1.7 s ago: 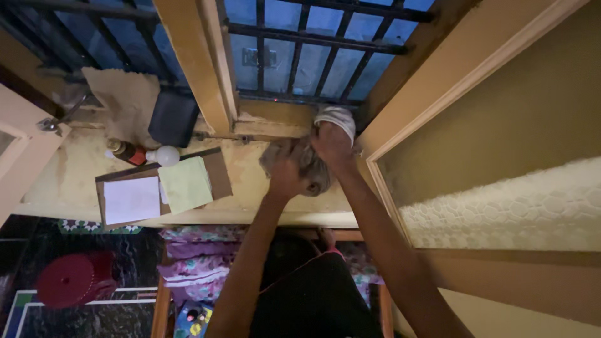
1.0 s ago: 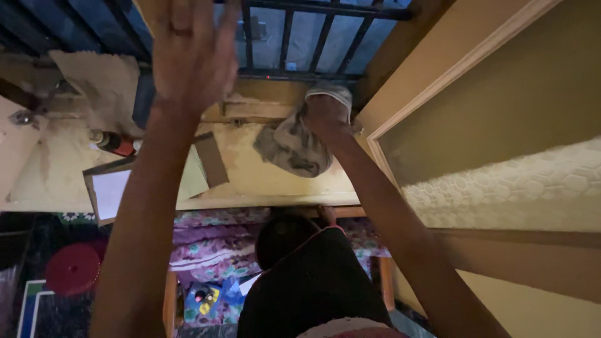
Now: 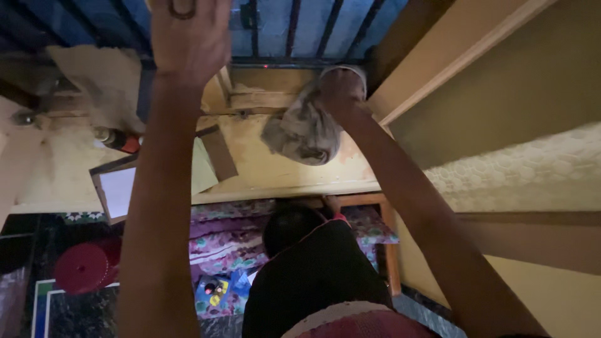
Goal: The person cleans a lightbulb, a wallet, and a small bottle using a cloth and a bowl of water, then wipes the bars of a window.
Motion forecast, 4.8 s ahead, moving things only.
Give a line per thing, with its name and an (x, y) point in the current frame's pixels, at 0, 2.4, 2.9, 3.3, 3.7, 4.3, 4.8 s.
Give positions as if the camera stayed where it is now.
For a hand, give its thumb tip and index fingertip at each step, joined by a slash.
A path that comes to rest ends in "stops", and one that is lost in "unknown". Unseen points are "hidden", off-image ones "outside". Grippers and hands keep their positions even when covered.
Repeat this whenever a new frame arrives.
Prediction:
right hand: (313, 99)/(330, 85) (306, 86)/(337, 84) (327, 78)/(345, 84) (337, 79)/(342, 82) (330, 87)/(332, 84) (310, 114)/(324, 92) (320, 86)/(335, 85)

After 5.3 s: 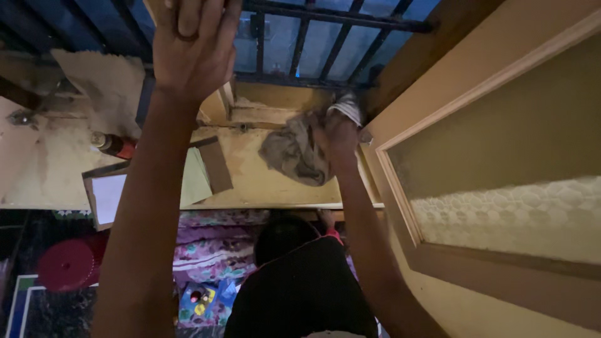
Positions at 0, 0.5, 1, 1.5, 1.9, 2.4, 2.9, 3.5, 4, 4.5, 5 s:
grey-beige cleaning cloth: (303, 145) (302, 148) (298, 138) (295, 144) (298, 151) (296, 135) (286, 187) (294, 179) (314, 121) (320, 118) (321, 127)
left hand: (215, 42)/(227, 1) (215, 38)/(224, 8) (226, 66)/(212, 18) (210, 231)/(181, 213) (259, 289)/(250, 276) (233, 256)/(220, 238) (282, 184)/(270, 162) (279, 179)/(274, 178) (285, 150)/(258, 114) (323, 135)/(311, 108) (322, 142)/(320, 114)
right hand: (319, 123)/(336, 113) (312, 121)/(339, 115) (291, 139)/(311, 127) (299, 140)/(313, 125) (322, 146)/(320, 131) (330, 135)/(330, 96) (302, 182)/(289, 181) (313, 159)/(308, 161) (308, 135)/(320, 104) (343, 71)/(371, 49) (332, 80)/(350, 58)

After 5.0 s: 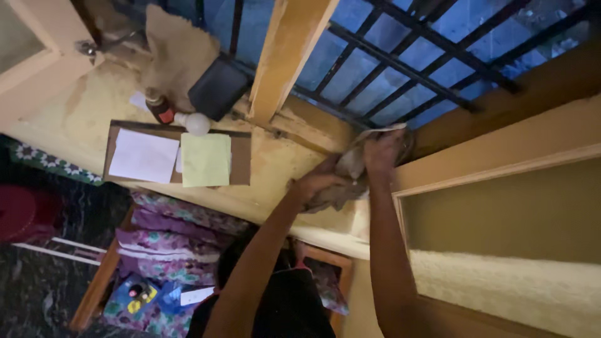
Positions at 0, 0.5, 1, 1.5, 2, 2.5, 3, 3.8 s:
grey-beige cleaning cloth: (349, 169) (340, 178) (317, 174) (338, 172) (322, 169) (332, 150) (330, 157) (348, 168)
left hand: (351, 183)/(352, 157) (342, 186)/(343, 156) (308, 177)/(309, 158) (336, 185)/(333, 163) (319, 182)/(317, 163) (321, 171)/(319, 150) (326, 177)/(322, 154) (347, 180)/(349, 158)
right hand: (372, 132)/(392, 120) (355, 155)/(388, 145) (324, 148)/(347, 127) (357, 145)/(367, 138) (339, 141)/(346, 133) (360, 122)/(368, 108) (354, 114)/(354, 102) (382, 122)/(385, 114)

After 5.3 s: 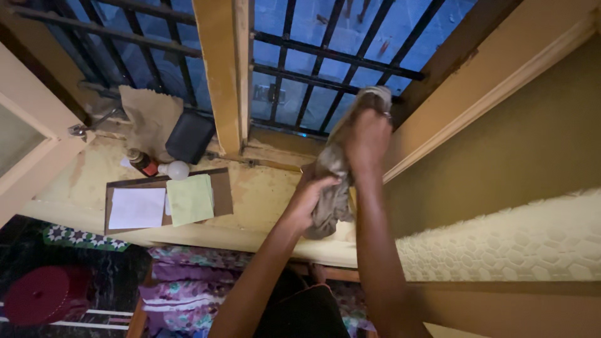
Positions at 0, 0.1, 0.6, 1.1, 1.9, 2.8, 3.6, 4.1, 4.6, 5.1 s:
grey-beige cleaning cloth: (334, 161) (329, 165) (306, 171) (282, 173) (280, 165) (269, 173) (262, 182) (295, 176) (276, 179) (275, 184)
left hand: (337, 179)/(340, 167) (331, 182)/(332, 167) (306, 186)/(312, 170) (283, 179)/(292, 168) (283, 178)/(290, 167) (269, 186)/(276, 175) (263, 191)/(266, 179) (291, 191)/(292, 180) (273, 193)/(275, 182) (271, 197)/(276, 183)
right hand: (356, 119)/(364, 110) (344, 123)/(352, 122) (317, 119)/(314, 107) (295, 131)/(290, 119) (278, 115)/(273, 107) (274, 141)/(273, 136) (267, 140)/(264, 133) (314, 146)/(312, 137) (280, 142)/(286, 132) (280, 156)/(291, 156)

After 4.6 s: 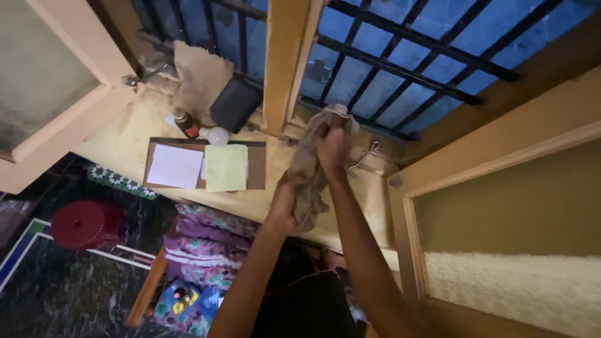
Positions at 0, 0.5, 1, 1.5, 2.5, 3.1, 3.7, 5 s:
grey-beige cleaning cloth: (310, 163) (307, 168) (320, 162) (359, 103) (437, 226) (454, 251) (443, 282) (453, 307)
brown board with white and green papers: (205, 165) (205, 165) (205, 165) (205, 165) (205, 165) (205, 165) (190, 176) (315, 208)
left hand: (305, 178)/(308, 166) (302, 182)/(309, 168) (305, 193)/(303, 170) (294, 188)/(283, 152) (237, 230)/(233, 218) (202, 203)/(197, 196) (182, 192)/(180, 192) (314, 227)/(308, 223)
right hand: (320, 125)/(329, 116) (317, 139)/(328, 142) (341, 143)/(352, 129) (325, 100)/(319, 92) (488, 224)/(517, 228) (520, 275)/(531, 287) (502, 304)/(533, 317) outside

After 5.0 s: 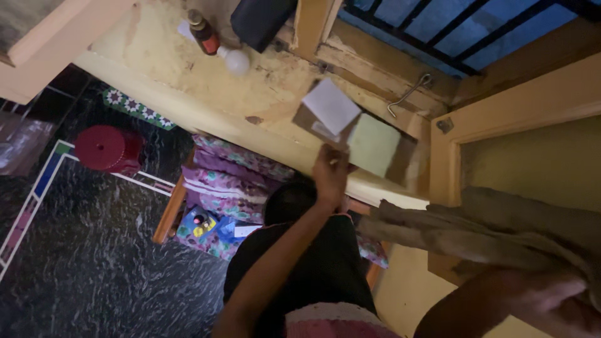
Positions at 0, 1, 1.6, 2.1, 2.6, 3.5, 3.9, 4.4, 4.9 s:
grey-beige cleaning cloth: (493, 237) (512, 251) (495, 243) (486, 232) (492, 236) (506, 248) (431, 218) (412, 198) (429, 200)
brown board with white and green papers: (353, 130) (386, 132) (381, 127) (388, 133) stops
white lightbulb: (235, 60) (235, 60) (235, 60) (235, 60) (230, 57) (367, 125) (399, 159) (395, 170) (397, 193)
left hand: (344, 153)/(338, 149) (383, 164)/(386, 173) (385, 157)/(390, 165) (352, 129)/(346, 124) (252, 56)/(213, 58) (362, 144)/(351, 108) (375, 173)/(382, 134) (387, 191)/(374, 147) (380, 202)/(386, 160)
right hand: (574, 279)/outside (582, 285)/outside (581, 272)/outside (579, 258)/outside (585, 264)/outside (555, 278)/(593, 292) (462, 223)/(491, 217) (395, 195)/(411, 178) (415, 203)/(431, 184)

